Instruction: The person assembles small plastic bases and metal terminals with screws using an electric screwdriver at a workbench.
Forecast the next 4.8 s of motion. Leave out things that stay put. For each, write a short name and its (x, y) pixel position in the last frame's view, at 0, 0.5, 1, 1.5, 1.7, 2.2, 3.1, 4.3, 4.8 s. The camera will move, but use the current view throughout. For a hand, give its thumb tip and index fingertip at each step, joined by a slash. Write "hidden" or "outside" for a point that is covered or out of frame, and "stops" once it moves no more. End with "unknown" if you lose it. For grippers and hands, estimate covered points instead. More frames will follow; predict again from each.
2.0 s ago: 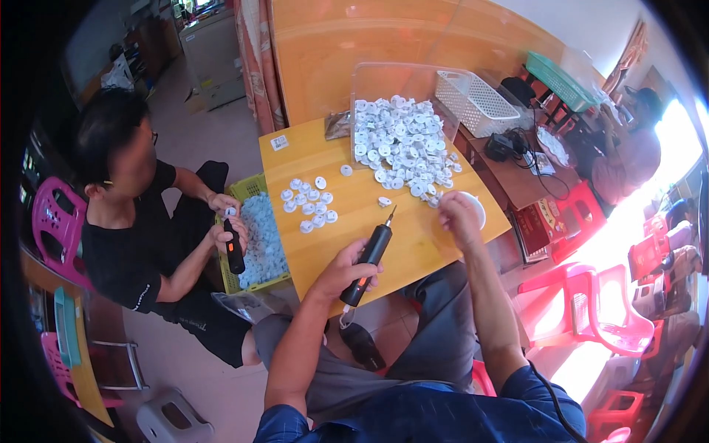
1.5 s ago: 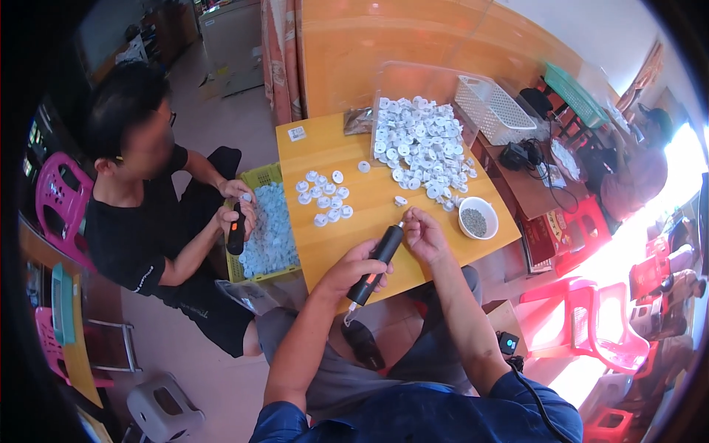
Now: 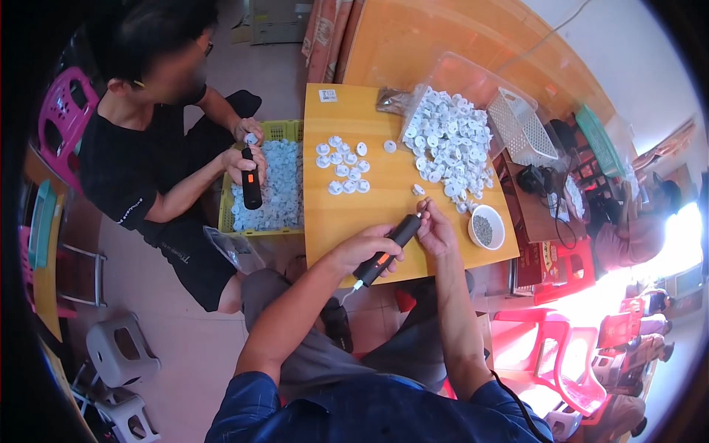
black electric screwdriver: (389, 249) (387, 253) (392, 254) (379, 230) (370, 199) (339, 166) (336, 166) (341, 161) (346, 165)
left hand: (399, 248)/(404, 241) (395, 262)/(399, 241) (403, 257)/(407, 242) (393, 234)/(389, 215) (381, 213)/(367, 184) (352, 174)/(326, 147) (347, 169)/(333, 147) (355, 161)/(340, 141) (360, 166)/(346, 147)
right hand: (433, 201)/(427, 199) (431, 206)/(426, 207) (436, 199)/(430, 196) (423, 163)/(419, 162) (398, 141)/(393, 140) (350, 101)/(346, 101) (326, 95)/(324, 96) (364, 84)/(363, 83) (351, 91)/(350, 90)

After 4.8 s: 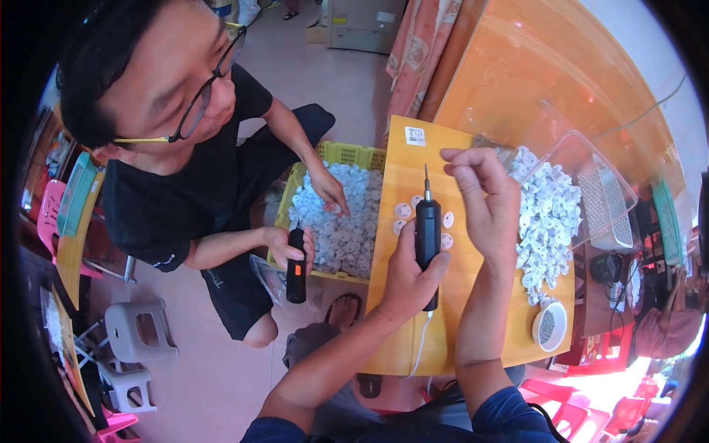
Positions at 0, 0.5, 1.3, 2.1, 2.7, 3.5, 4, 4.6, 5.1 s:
black electric screwdriver: (428, 248) (422, 252) (430, 255) (411, 246) (395, 240) (420, 266) (391, 244) (430, 282) (412, 296)
left hand: (445, 254)/(431, 224) (441, 246)/(432, 226) (446, 263)/(436, 230) (429, 244)/(413, 218) (385, 226)/(412, 202) (423, 273)/(449, 232) (390, 235)/(396, 205) (443, 280)/(451, 261) (415, 290)/(435, 272)
right hand: (457, 166)/(456, 163) (488, 175)/(481, 171) (450, 170)/(449, 171) (461, 168)/(465, 164) (499, 170)/(499, 168) (460, 168)/(462, 166) (459, 188)/(461, 183) (518, 254)/(512, 252) (490, 287)/(485, 288)

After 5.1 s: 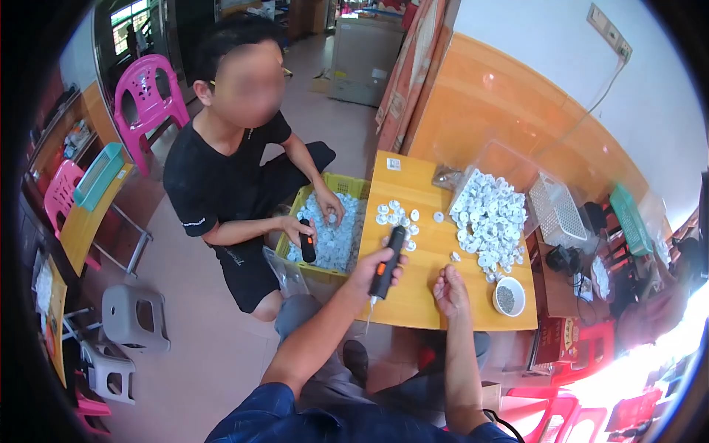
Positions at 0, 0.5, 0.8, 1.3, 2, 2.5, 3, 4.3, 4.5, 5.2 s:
black electric screwdriver: (388, 261) (364, 270) (363, 273) (401, 306) (404, 305) (401, 308) (404, 309) (402, 298) stops
left hand: (390, 252)/(404, 247) (361, 261)/(380, 251) (363, 265)/(379, 254) (410, 305)/(417, 300) (412, 304)/(421, 295) (411, 306)/(417, 301) (415, 310)/(420, 300) (408, 290)/(426, 286) stops
right hand: (450, 267)/(447, 269) (413, 234)/(406, 233) (398, 219)/(393, 220) (444, 260)/(439, 259) (446, 262)/(440, 261) (444, 265)/(437, 267) (443, 266)/(437, 266) (467, 260)/(463, 261) (471, 252)/(469, 257) (456, 264)/(461, 258)

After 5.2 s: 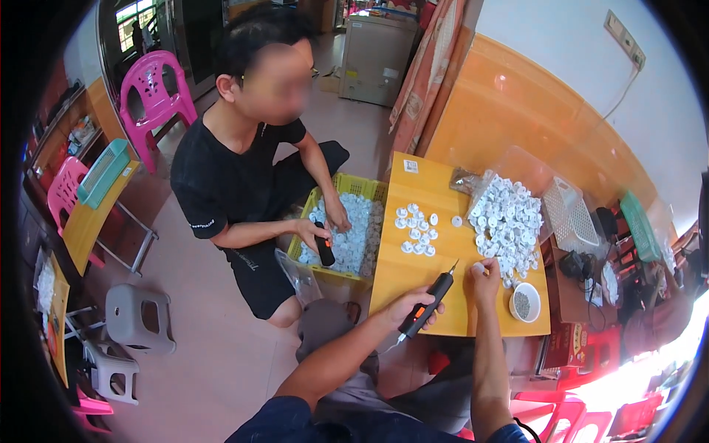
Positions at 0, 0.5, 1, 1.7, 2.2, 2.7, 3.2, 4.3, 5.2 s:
small round white plastic base: (479, 269) (470, 269) (470, 269) (475, 255) (474, 263) (468, 269) stops
left hand: (431, 297)/(442, 292) (431, 301)/(442, 291) (441, 309)/(450, 293) (416, 296)/(451, 286) (419, 295)/(451, 285) (442, 313)/(450, 294) stops
right hand: (473, 266)/(479, 261) (467, 267)/(471, 265) (465, 270)/(465, 262) (471, 258)/(472, 243) (477, 263)/(477, 249) (465, 269)/(466, 262) stops

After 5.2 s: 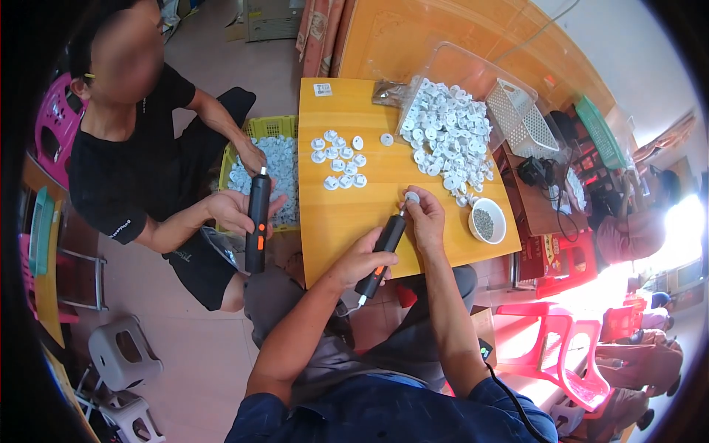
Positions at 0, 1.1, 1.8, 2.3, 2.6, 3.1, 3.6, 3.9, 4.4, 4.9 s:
black electric screwdriver: (381, 255) (381, 254) (372, 248) (343, 240) (316, 232) (320, 238) (322, 239) (327, 244) (336, 246) (323, 239)
left hand: (397, 259)/(399, 236) (397, 257)/(397, 234) (382, 245)/(390, 230) (342, 234)/(361, 216) (318, 225)/(328, 209) (327, 233)/(333, 215) (328, 236)/(331, 219) (341, 248)/(339, 217) (350, 257)/(346, 215) (336, 242)/(327, 209)
right hand: (409, 199)/(408, 189) (408, 200)/(407, 189) (416, 196)/(417, 185) (420, 197)/(422, 191) (401, 196)/(404, 192) (343, 212)/(354, 212) (357, 200)/(361, 201) (360, 175)/(356, 172) (370, 190)/(371, 178) (358, 190)/(361, 188)

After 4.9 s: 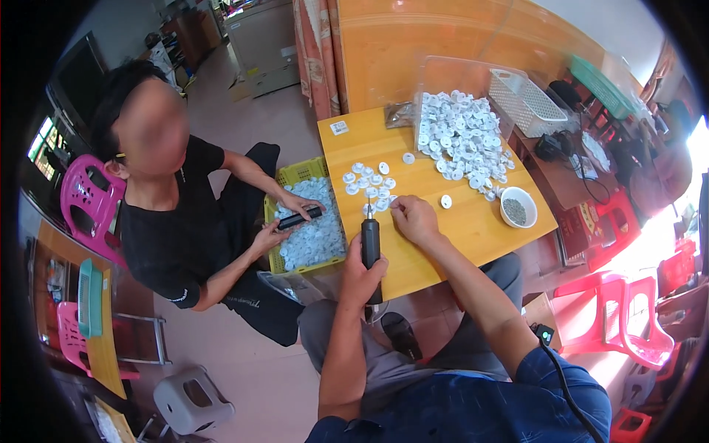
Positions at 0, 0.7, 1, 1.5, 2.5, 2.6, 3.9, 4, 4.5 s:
black electric screwdriver: (371, 259) (376, 260) (388, 263) (401, 272) (408, 273) (408, 271) (407, 280) (406, 276) (403, 269)
left hand: (384, 260)/(370, 233) (389, 260)/(376, 233) (399, 264)/(390, 238) (412, 278)/(408, 249) (415, 287)/(418, 254) (416, 287)/(418, 253) (413, 287)/(427, 258) (411, 283)/(425, 254) (408, 273)/(420, 242)
right hand: (394, 210)/(396, 207) (389, 203)/(396, 202) (405, 213)/(408, 215) (428, 214)/(426, 215) (440, 227)/(439, 223) (440, 227)/(440, 223) (436, 217)/(431, 205) (432, 218)/(423, 200) (450, 198)/(452, 185)

